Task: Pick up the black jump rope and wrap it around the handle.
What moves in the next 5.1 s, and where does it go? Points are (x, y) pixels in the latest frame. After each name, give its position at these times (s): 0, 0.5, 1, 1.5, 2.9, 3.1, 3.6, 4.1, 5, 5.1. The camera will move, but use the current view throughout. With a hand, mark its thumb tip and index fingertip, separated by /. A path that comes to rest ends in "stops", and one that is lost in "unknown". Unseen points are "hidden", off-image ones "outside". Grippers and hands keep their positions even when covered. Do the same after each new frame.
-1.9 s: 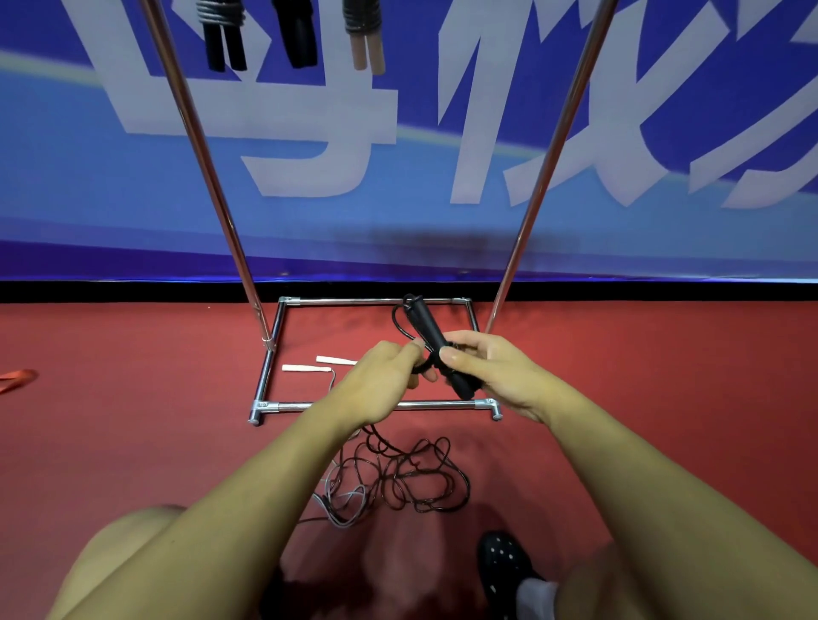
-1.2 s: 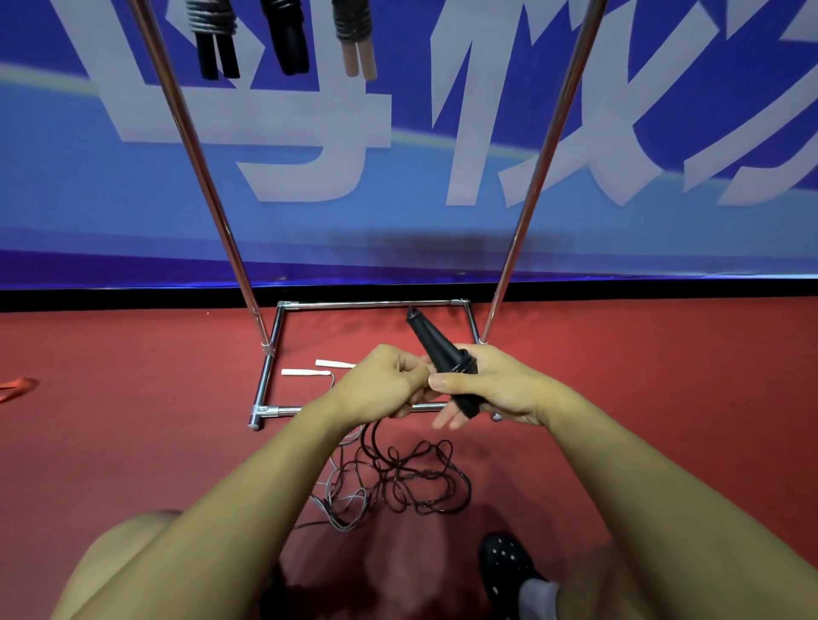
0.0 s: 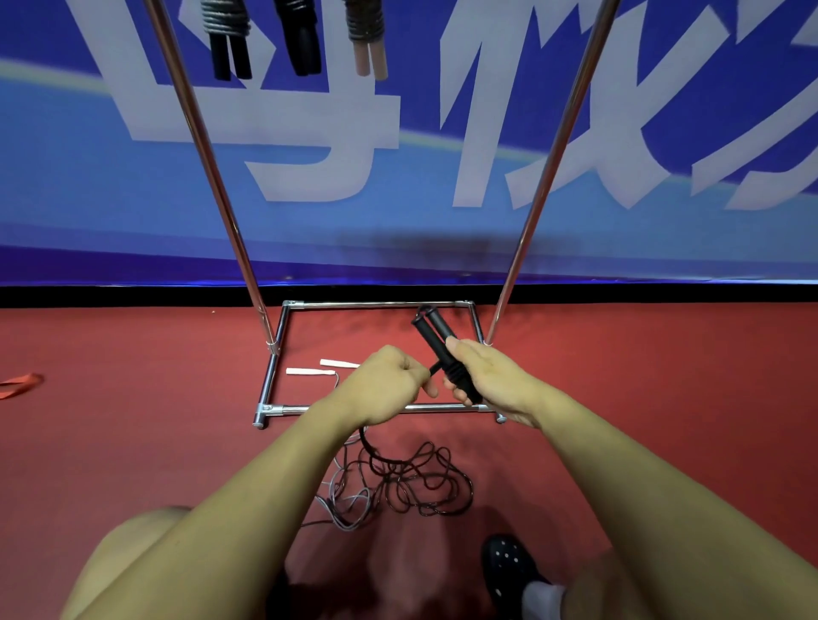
black jump rope with thick black handles: (450, 359) (451, 354) (453, 370) (471, 345) (454, 355) (463, 360) (463, 349) (489, 332) (466, 359) (466, 361)
left hand: (419, 371)/(431, 397) (420, 362)/(432, 389) (444, 341)/(420, 401) (446, 350)/(444, 395) (432, 340)/(420, 378) (437, 336)/(426, 387) (439, 351)/(450, 378) (432, 353)/(427, 382) (442, 351)/(441, 385) (441, 352)/(442, 386)
right hand: (445, 341)/(444, 363) (451, 338)/(433, 360) (426, 400)/(439, 375) (447, 364)/(443, 341) (440, 376)/(448, 348) (433, 390)/(427, 366) (438, 372)/(428, 342) (475, 307)/(461, 328) (448, 359)/(458, 349) (443, 369)/(452, 355)

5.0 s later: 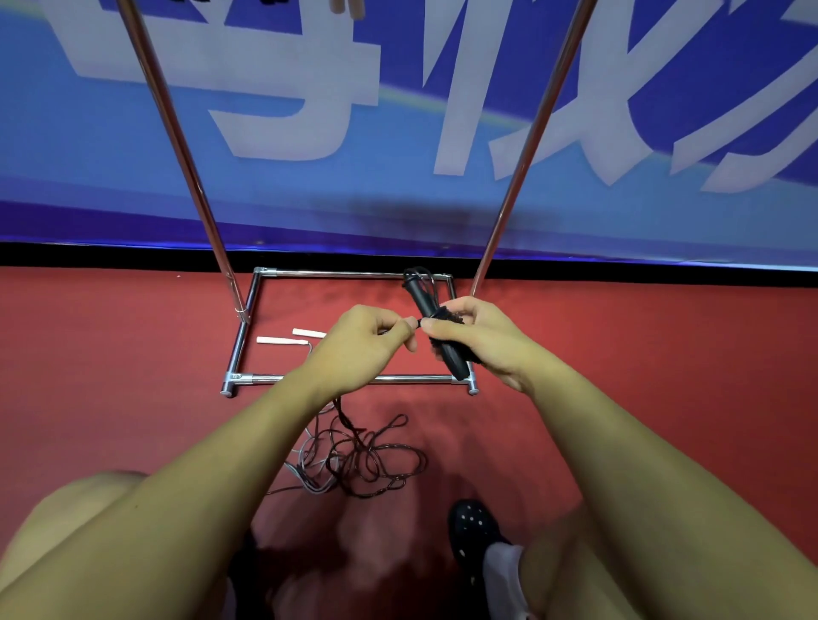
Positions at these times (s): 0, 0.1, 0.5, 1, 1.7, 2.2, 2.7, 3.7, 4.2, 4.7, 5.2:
black jump rope with thick black handles: (438, 326) (438, 329) (436, 326) (428, 325) (414, 331) (411, 328) (410, 336) (432, 323) (412, 328) (420, 333) (422, 343)
left hand: (414, 317)/(411, 352) (412, 318)/(412, 353) (407, 322)/(411, 352) (387, 329)/(399, 344) (403, 317)/(387, 355) (397, 315)/(395, 356) (386, 312)/(403, 345) (402, 307)/(402, 342) (387, 313)/(388, 341) (394, 333)/(398, 361) (400, 320)/(397, 369)
right hand: (420, 326)/(431, 317) (415, 336)/(425, 323) (412, 336)/(407, 327) (425, 307)/(409, 317) (409, 323)/(395, 319) (407, 316)/(409, 331) (407, 329)/(403, 326) (413, 309)/(408, 318) (407, 320)/(391, 327) (402, 332)/(403, 334) (406, 340)/(404, 341)

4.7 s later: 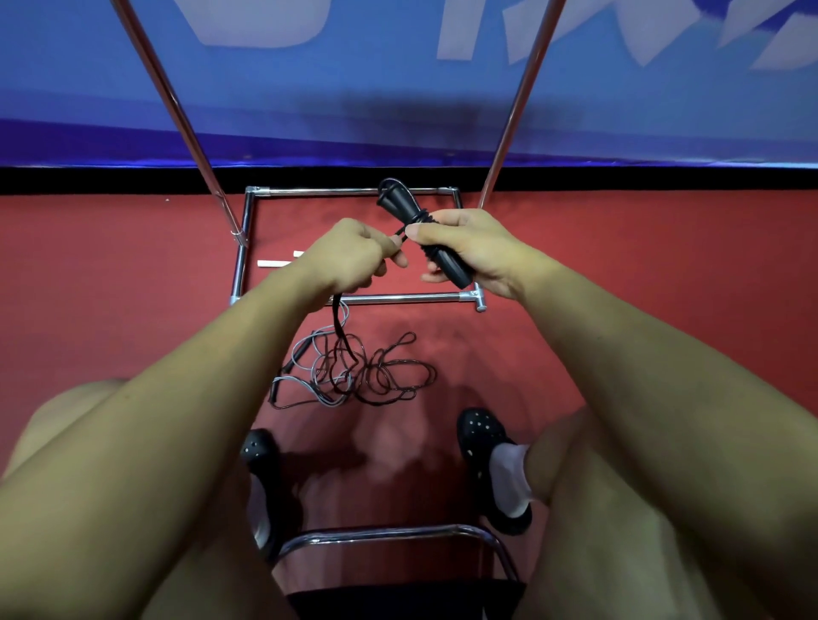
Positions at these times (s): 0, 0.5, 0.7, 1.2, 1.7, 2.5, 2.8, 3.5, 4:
black jump rope with thick black handles: (426, 235) (429, 246) (419, 252) (427, 248) (424, 236) (427, 248) (437, 249) (443, 231) (435, 232)
left hand: (398, 237)/(403, 267) (403, 221)/(402, 276) (407, 216)/(384, 270) (414, 220)/(401, 270) (403, 233)/(401, 258) (417, 213)/(374, 252) (417, 209)/(390, 257) (396, 222)/(400, 256) (391, 231)/(402, 249)
right hand: (406, 234)/(407, 237) (410, 242)/(409, 246) (399, 271)/(409, 252) (397, 268)/(402, 261) (411, 223)/(408, 245) (400, 261)/(415, 252) (420, 247)/(399, 234) (441, 194)/(418, 230) (429, 215)/(415, 223)

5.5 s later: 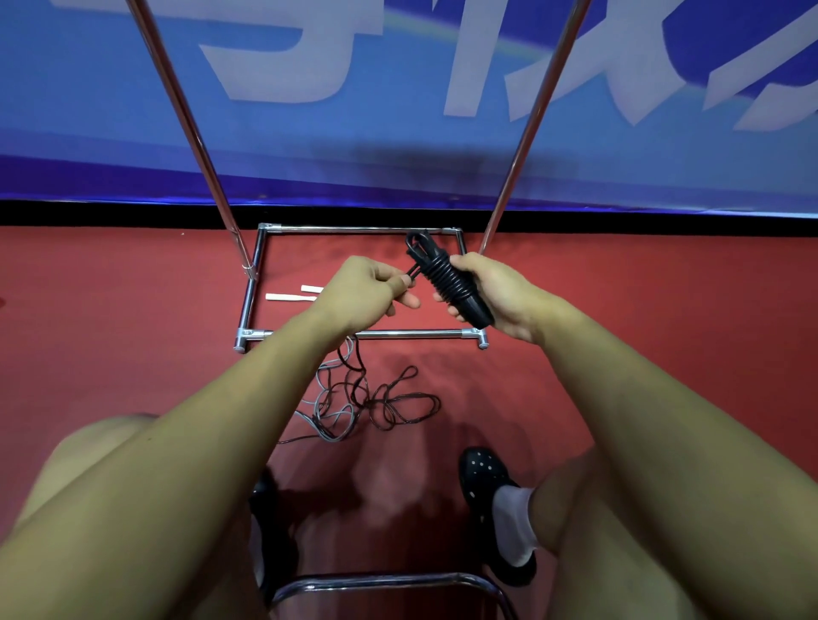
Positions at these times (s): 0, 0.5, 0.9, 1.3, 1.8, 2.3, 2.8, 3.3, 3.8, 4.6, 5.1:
black jump rope with thick black handles: (449, 280) (431, 294) (444, 295) (451, 269) (463, 263) (429, 291) (447, 294) (467, 259) (459, 273) (430, 297) (442, 276)
left hand: (404, 278)/(414, 291) (417, 265)/(417, 301) (427, 273)/(433, 299) (412, 273)/(432, 320) (419, 278)/(425, 295) (414, 260)/(410, 317) (433, 266)/(436, 308) (416, 273)/(430, 303) (410, 263)/(422, 289) (426, 256)/(395, 312) (420, 247)/(429, 298)
right hand: (449, 259)/(430, 284) (414, 290)/(422, 282) (426, 314)/(409, 294) (435, 295)/(426, 251) (444, 285)/(440, 254) (421, 292)/(418, 257) (424, 303)/(409, 278) (441, 272)/(433, 255) (460, 242)/(435, 270) (405, 299)/(423, 274) (420, 296)/(415, 268)

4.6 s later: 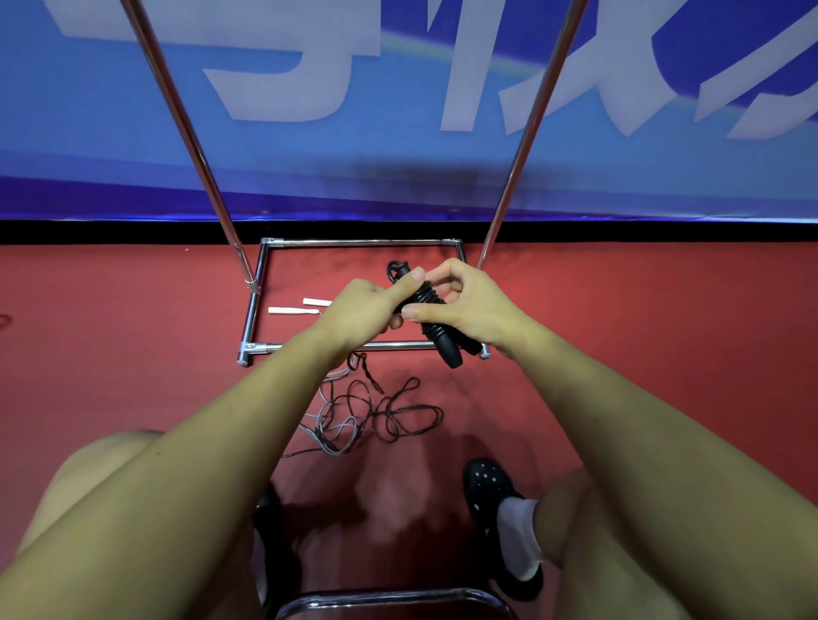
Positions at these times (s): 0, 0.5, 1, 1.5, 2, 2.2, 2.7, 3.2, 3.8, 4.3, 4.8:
black jump rope with thick black handles: (428, 309) (440, 289) (473, 268) (455, 276) (439, 295) (432, 302) (445, 305) (456, 283) (459, 282) (436, 301) (445, 293)
left hand: (423, 270)/(394, 325) (418, 261)/(427, 310) (415, 298)/(423, 315) (407, 290)/(408, 308) (404, 291)/(416, 322) (414, 261)/(411, 323) (432, 278)/(424, 323) (413, 296)/(426, 349) (415, 289)/(421, 310) (414, 255)/(428, 318) (430, 266)/(439, 311)
right hand: (404, 311)/(422, 287) (419, 308)/(413, 281) (446, 287)/(452, 272) (455, 266)/(439, 286) (422, 302)/(433, 287) (411, 321)/(432, 289) (427, 317)/(414, 299) (436, 291)/(430, 283) (457, 253)/(437, 272) (421, 299)/(426, 276) (424, 302)/(414, 297)

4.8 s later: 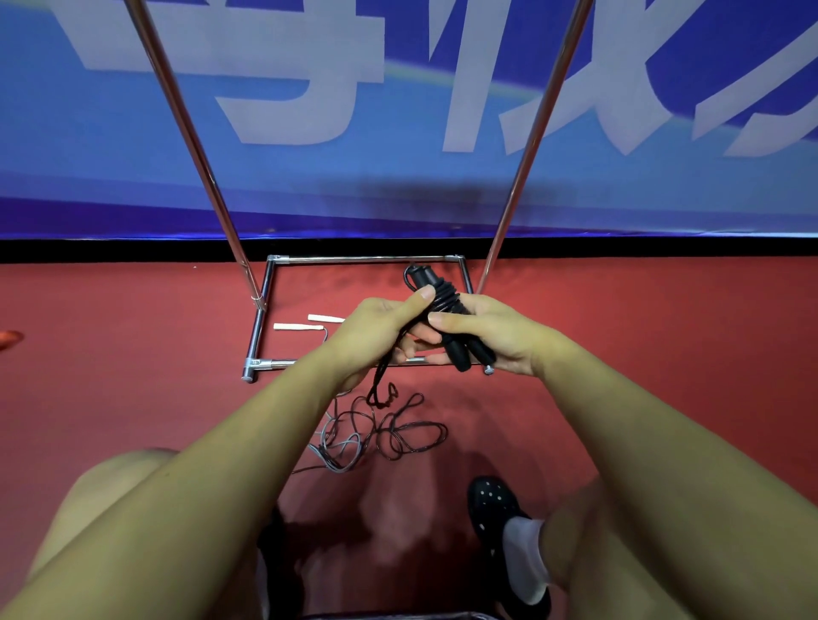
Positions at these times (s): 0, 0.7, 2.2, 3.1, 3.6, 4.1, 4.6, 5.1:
black jump rope with thick black handles: (447, 312) (480, 283) (440, 307) (462, 288) (470, 283) (461, 291) (441, 299) (450, 307)
left hand: (432, 285)/(441, 329) (429, 318)/(437, 326) (413, 277)/(424, 346) (413, 301)/(420, 373) (420, 310)/(421, 322) (420, 322)/(416, 317) (403, 319)/(423, 312) (426, 325)/(430, 331)
right hand: (427, 321)/(417, 316) (461, 289)/(459, 285) (416, 322)/(430, 308) (446, 283)/(437, 287) (447, 277)/(452, 288) (457, 267)/(443, 286) (434, 294)/(426, 294) (424, 321)/(437, 301)

